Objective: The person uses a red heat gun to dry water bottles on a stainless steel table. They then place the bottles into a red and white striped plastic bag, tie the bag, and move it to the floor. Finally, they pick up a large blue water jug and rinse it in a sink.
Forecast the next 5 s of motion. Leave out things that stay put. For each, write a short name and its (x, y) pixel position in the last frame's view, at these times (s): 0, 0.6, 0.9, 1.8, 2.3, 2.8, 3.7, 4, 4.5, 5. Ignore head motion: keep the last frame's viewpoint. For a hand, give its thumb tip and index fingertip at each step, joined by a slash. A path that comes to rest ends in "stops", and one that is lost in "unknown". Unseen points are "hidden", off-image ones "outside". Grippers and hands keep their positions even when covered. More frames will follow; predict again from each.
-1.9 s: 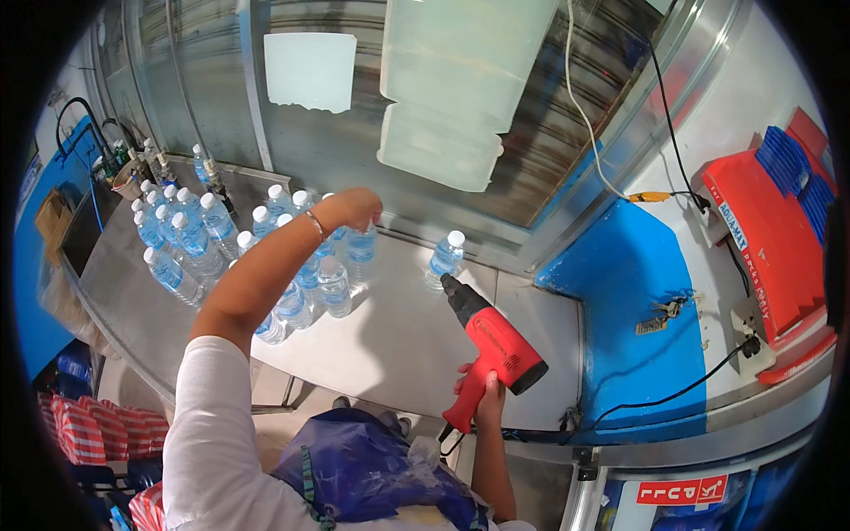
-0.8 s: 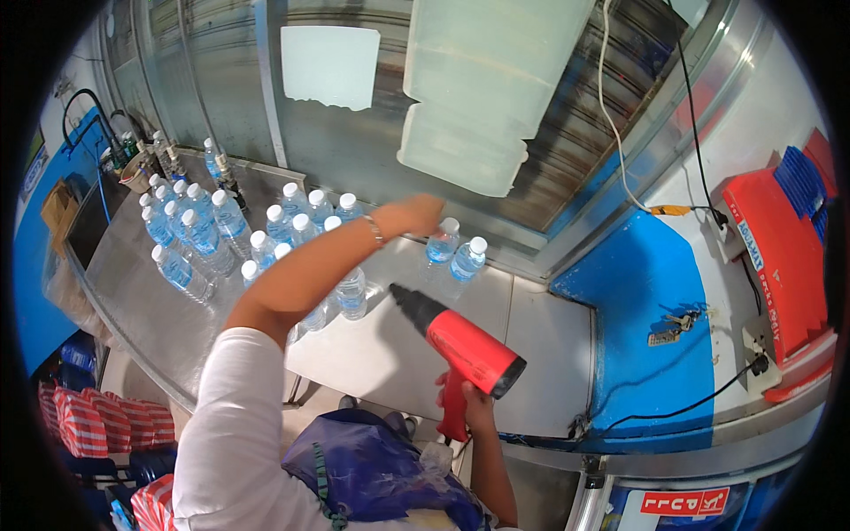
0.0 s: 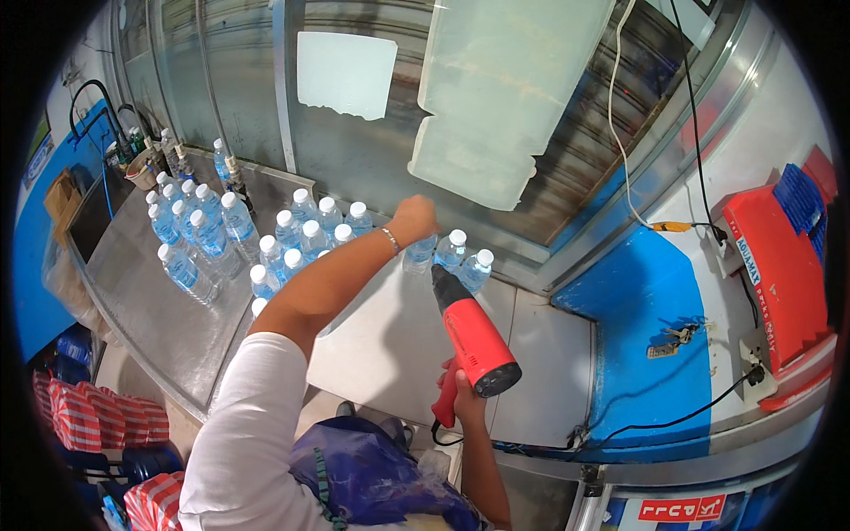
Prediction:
red heat gun: (474, 339) (438, 316) (430, 312) (434, 320) (473, 346) (497, 383) (449, 366) (476, 376) (447, 373) (432, 353)
clear water bottle: (359, 220) (360, 228) (368, 231) (395, 225) stops
clear water bottle: hidden (344, 249) (344, 249) (344, 249) (392, 264) (448, 287) stops
clear water bottle: (329, 275) (329, 275) (329, 275) (329, 275) (329, 275) (329, 275) (377, 291) (424, 277) (430, 268) (430, 268)
clear water bottle: (329, 215) (329, 215) (329, 215) (329, 215) (329, 215) (329, 215) (329, 215) (329, 215) (329, 215) (362, 251)
left hand: (438, 230)/(424, 220) (359, 221)/(369, 213) (377, 221)/(381, 213) (351, 249)/(355, 237) (406, 253)/(401, 243) (476, 261)/(451, 263) (381, 279)/(384, 262) (444, 257)/(430, 244) (409, 212)/(389, 206) (362, 238)/(375, 233)
right hand: (457, 370)/(453, 361) (431, 351)/(424, 342) (417, 344)/(413, 336) (420, 355)/(417, 346) (465, 379)/(454, 365) (486, 418)/(475, 404) (445, 404)/(432, 393) (459, 409)/(454, 400) (430, 417)/(437, 403) (422, 397)/(421, 389)

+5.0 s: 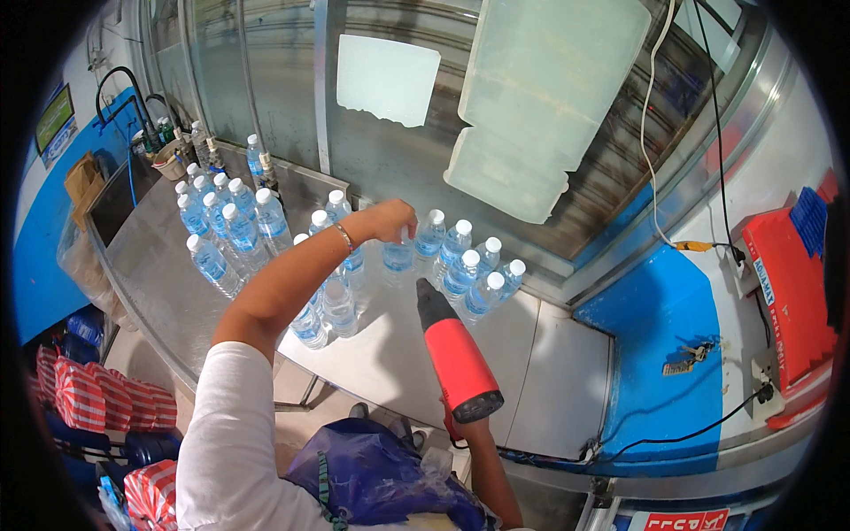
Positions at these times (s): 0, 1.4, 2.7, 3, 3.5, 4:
red heat gun: (457, 358) (443, 348) (447, 345) (443, 341) (428, 335) (422, 332)
clear water bottle: (396, 255) (436, 257) stops
clear water bottle: (352, 259) (366, 253) (410, 241) stops
clear water bottle: (339, 207) (339, 207) (339, 207) (347, 228) (373, 251) (377, 243)
left hand: (394, 242)/(408, 238) (365, 237)/(379, 236) (397, 210)/(398, 193) (344, 210)/(353, 206) (367, 247)/(388, 239) (398, 227)/(377, 219)
right hand: (444, 401)/(444, 394) (433, 392)/(432, 380) (434, 381)/(434, 378) (433, 381)/(432, 376) (421, 371)/(421, 365) (419, 369)/(417, 368)

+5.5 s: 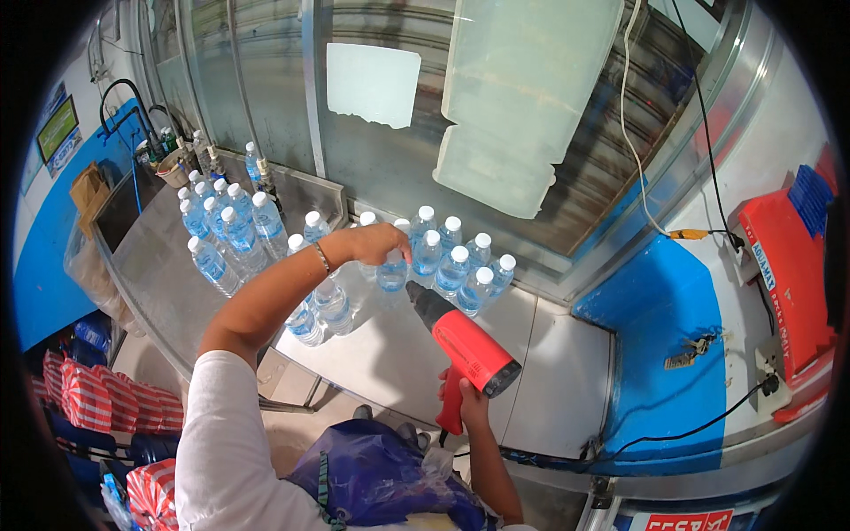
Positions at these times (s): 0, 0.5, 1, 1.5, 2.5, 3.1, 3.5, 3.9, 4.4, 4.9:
red heat gun: (465, 344) (472, 353) (474, 356) (488, 377) (492, 385) (512, 402) (553, 391) (546, 389) (547, 388) (499, 392)
clear water bottle: (333, 307) (333, 307) (334, 307) (402, 306) (447, 299) stops
clear water bottle: (303, 323) (303, 323) (303, 323) (303, 323) (300, 318) (434, 330) (492, 316) (503, 305) stops
clear water bottle: hidden (287, 278) (287, 278) (287, 278) (287, 278) (287, 278) (287, 278) (287, 278) (295, 290) (307, 299)
left hand: (383, 259)/(406, 262) (416, 266)/(411, 249) (329, 297)/(338, 282) (393, 296)/(409, 290) (297, 313)/(292, 293) (422, 320)/(440, 315) (482, 306)/(498, 310) (510, 298)/(519, 285) (295, 249)/(292, 228) (307, 280)/(307, 268)
right hand: (464, 377)/(453, 367) (467, 390)/(456, 378) (466, 392)/(458, 383) (495, 413)/(476, 399) (479, 423)/(477, 413) (517, 442)/(499, 422) (549, 423)/(533, 410) (537, 422)/(524, 411) (529, 420)/(529, 408) (501, 426)/(488, 417)

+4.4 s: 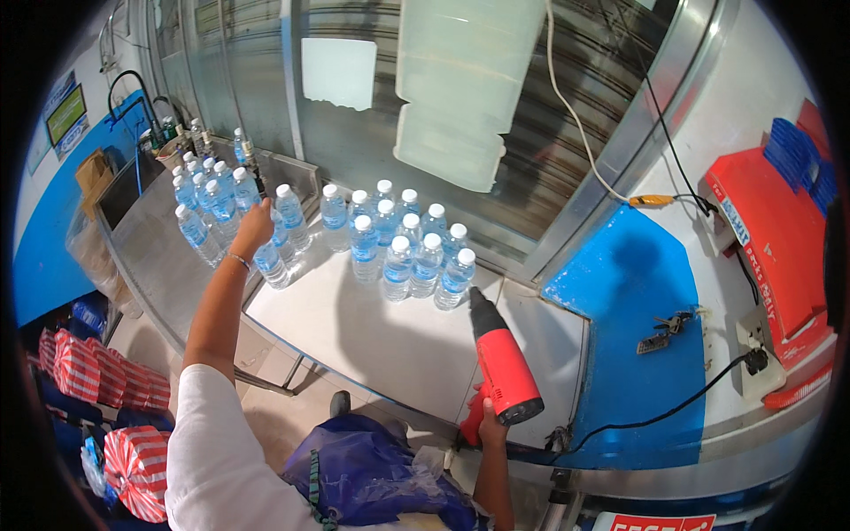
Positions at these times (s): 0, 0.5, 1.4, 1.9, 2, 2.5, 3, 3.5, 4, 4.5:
red heat gun: (503, 365) (451, 365) (495, 369) (450, 390) (443, 390) (425, 389) (422, 393) (428, 398) (424, 396) (390, 375)
clear water bottle: (270, 262) (278, 268) (428, 289) (421, 283) stops
clear water bottle: (279, 232) (279, 232) (279, 232) (279, 232) (277, 243) (325, 270) (359, 293) (394, 295) (398, 290) (398, 290)
clear water bottle: (291, 214) (291, 214) (291, 214) (291, 214) (291, 214) (291, 214) (291, 214) (291, 214) (293, 221) (330, 280)
left hand: (269, 221)/(269, 203) (277, 248)/(278, 238) (437, 281)/(442, 269) (287, 214)/(285, 205) (278, 222)/(278, 211) (330, 252)/(340, 249) (368, 276)/(382, 290) (417, 289)/(428, 283) (294, 204)/(297, 189) (332, 275)/(347, 262)
right hand: (483, 398)/(485, 386) (450, 400)/(440, 391) (489, 408)/(476, 391) (424, 425)/(427, 415) (422, 425)/(424, 414) (398, 422)/(400, 414) (396, 432)/(400, 414) (399, 434)/(408, 420) (397, 428)/(402, 420) (375, 416)/(377, 408)

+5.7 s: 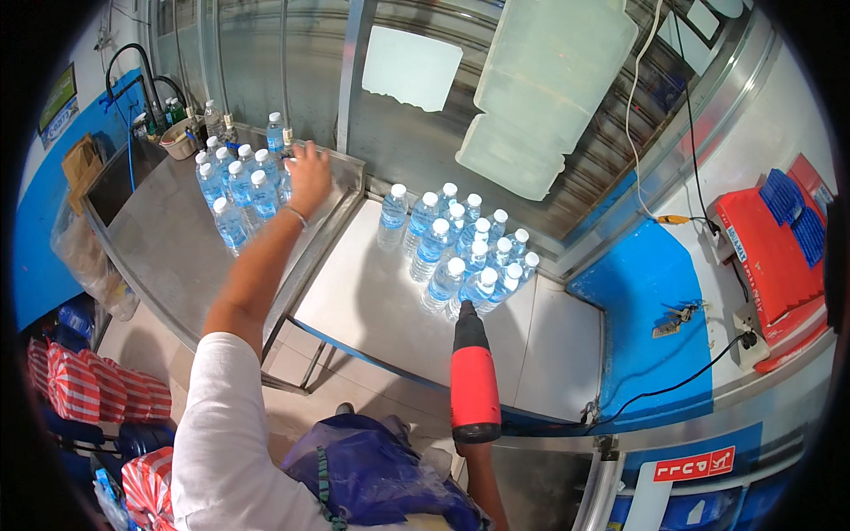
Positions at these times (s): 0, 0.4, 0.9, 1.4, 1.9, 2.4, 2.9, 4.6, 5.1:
red heat gun: (473, 380) (434, 363) (438, 345) (448, 330) (413, 325) (413, 326) (457, 355) (395, 348) (434, 340)
clear water bottle: (291, 190) (304, 208) (375, 258) (399, 235) (394, 223) stops
clear water bottle: (266, 198) (266, 198) (266, 198) (266, 198) (271, 217) (318, 228) (397, 270) (419, 265) (419, 265)
clear water bottle: (232, 227) (232, 227) (232, 227) (232, 227) (232, 227) (232, 227) (232, 227) (312, 261) (384, 253)
left hand: (323, 166)/(319, 151) (315, 189)/(322, 179) (377, 257)/(395, 249) (416, 233)/(412, 220) (286, 175)/(281, 172) (321, 213)/(327, 199) (393, 255)/(408, 264) (321, 239)/(316, 230) (399, 222)/(390, 219)
right hand: (446, 418)/(458, 403) (422, 407)/(427, 389) (429, 387)/(428, 377) (435, 369)/(436, 356) (409, 359)/(421, 336) (404, 366)/(408, 344) (438, 395)/(438, 384) (403, 388)/(396, 369) (427, 380)/(425, 372)

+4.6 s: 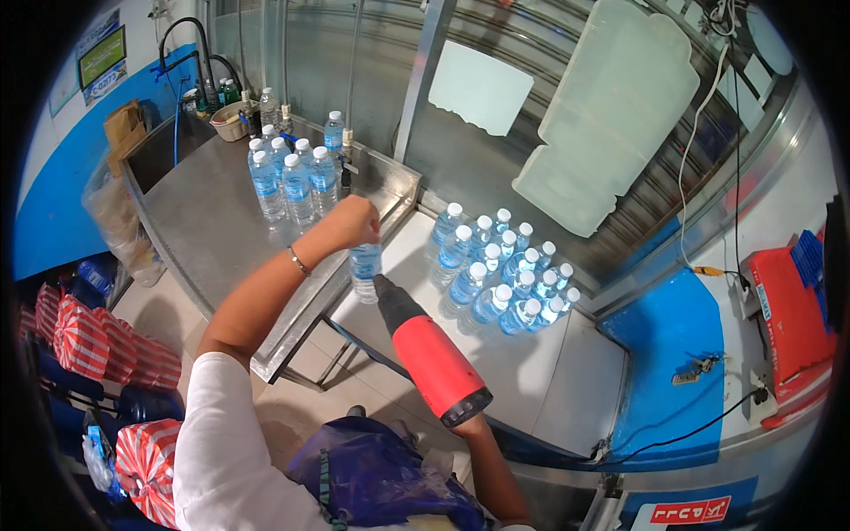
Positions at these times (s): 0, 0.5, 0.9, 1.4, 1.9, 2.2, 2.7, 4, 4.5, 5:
red heat gun: (430, 358) (467, 356) (428, 356) (447, 357) (479, 305) (470, 303) (460, 347) (420, 321) (412, 313) (399, 274)
clear water bottle: (364, 263) (435, 265) stops
clear water bottle: (324, 177) (324, 177) (324, 177) (326, 186) (323, 189) (337, 223) (393, 256) (416, 233) (420, 225) (420, 225)
clear water bottle: (297, 186) (297, 186) (297, 186) (297, 186) (297, 186) (297, 186) (297, 186) (297, 186) (301, 193) (320, 195)
left hand: (372, 241)/(368, 231) (450, 235)/(441, 231) (389, 170)/(381, 165) (319, 166)/(323, 155) (322, 178)/(318, 164) (357, 204)/(349, 191) (423, 241)/(404, 227) (434, 226)/(422, 212) (312, 160)/(310, 155) (328, 191)/(340, 181)
right hand: (431, 399)/(428, 380) (454, 394)/(453, 386) (427, 394)/(439, 368) (432, 398)/(440, 380) (457, 355)/(437, 331) (460, 344)/(448, 331) (447, 389)/(448, 371) (412, 363)/(426, 340) (409, 351)/(423, 329) (391, 319)/(388, 305)

